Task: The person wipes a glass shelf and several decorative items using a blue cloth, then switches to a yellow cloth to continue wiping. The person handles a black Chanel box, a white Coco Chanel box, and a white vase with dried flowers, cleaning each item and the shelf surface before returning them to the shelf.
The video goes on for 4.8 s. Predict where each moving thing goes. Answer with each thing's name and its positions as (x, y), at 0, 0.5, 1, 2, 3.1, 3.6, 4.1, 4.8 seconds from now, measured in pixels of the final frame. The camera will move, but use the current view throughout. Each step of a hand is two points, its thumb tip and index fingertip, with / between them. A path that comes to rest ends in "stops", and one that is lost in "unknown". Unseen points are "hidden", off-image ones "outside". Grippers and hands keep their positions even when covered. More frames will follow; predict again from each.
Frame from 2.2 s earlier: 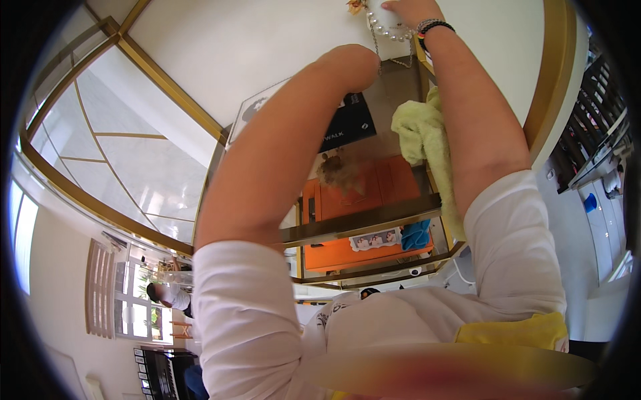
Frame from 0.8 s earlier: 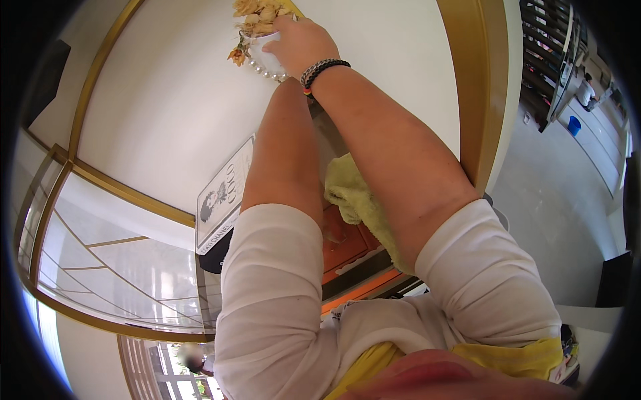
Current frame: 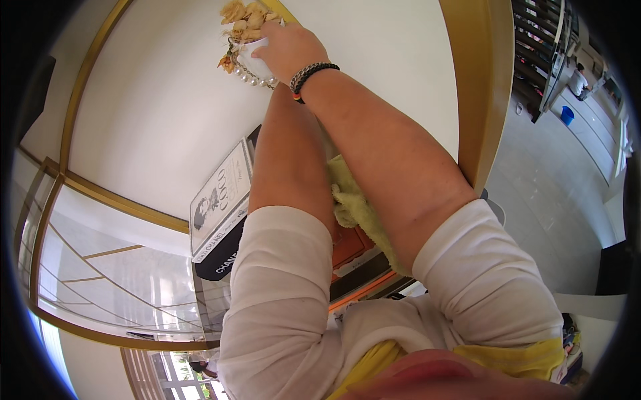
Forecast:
white vase with dried flowers and pearl handle: (254, 54) (263, 51) (280, 62) (259, 57) (304, 83) (305, 83) (309, 79) (294, 91)
left hand: (319, 102)/(322, 97) (322, 103)/(323, 98) (288, 153)/(289, 137) (281, 310)/(246, 297) stops
right hand: (258, 51)/(269, 40) (260, 52)/(273, 37) (273, 55)/(282, 43) (244, 49)/(248, 32) (297, 82)/(305, 67) (296, 82)/(304, 65) (300, 75)/(309, 62) (288, 85)/(303, 69)

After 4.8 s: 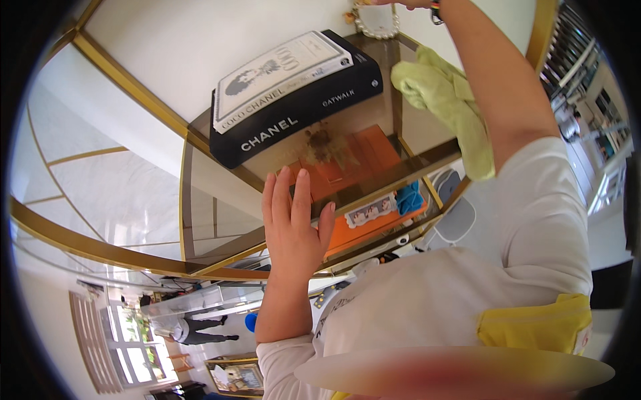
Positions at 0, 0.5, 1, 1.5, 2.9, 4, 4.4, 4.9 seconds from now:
yellow-green cloth: (444, 100) (404, 125) (457, 139) (437, 145) (442, 136) (466, 142) (447, 109) (494, 146)
left hand: (326, 206)/(306, 172) (314, 233)/(289, 202) (213, 301)/(176, 282) (227, 254)/(194, 234) (225, 243)/(192, 226) (222, 243)/(186, 230) (229, 245)/(193, 231) (235, 250)/(198, 232)
right hand: (386, 7)/(394, 5) (392, 144)/(394, 121) (439, 112)/(446, 104) (428, 123)/(437, 114) (416, 125)/(408, 101) (456, 116)/(448, 101) (419, 54)/(422, 50) (483, 104)/(486, 102)

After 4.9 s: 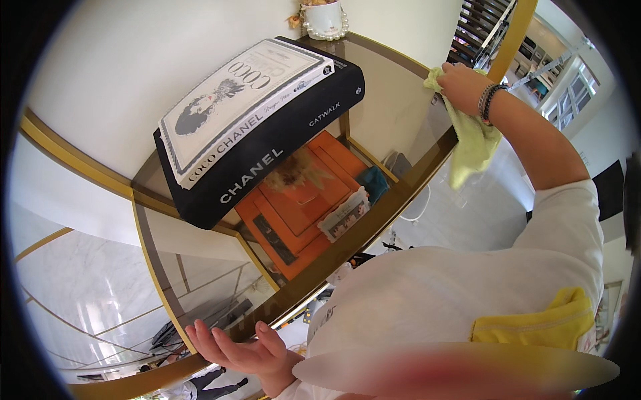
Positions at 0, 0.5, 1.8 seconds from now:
yellow-green cloth: (469, 130) (405, 83) (395, 109)
left hand: (256, 324)/(208, 324) (253, 315)/(209, 315) (248, 307)/(204, 305)
right hand: (447, 91)/(448, 89) (365, 45)/(364, 41) (325, 65)/(315, 62)

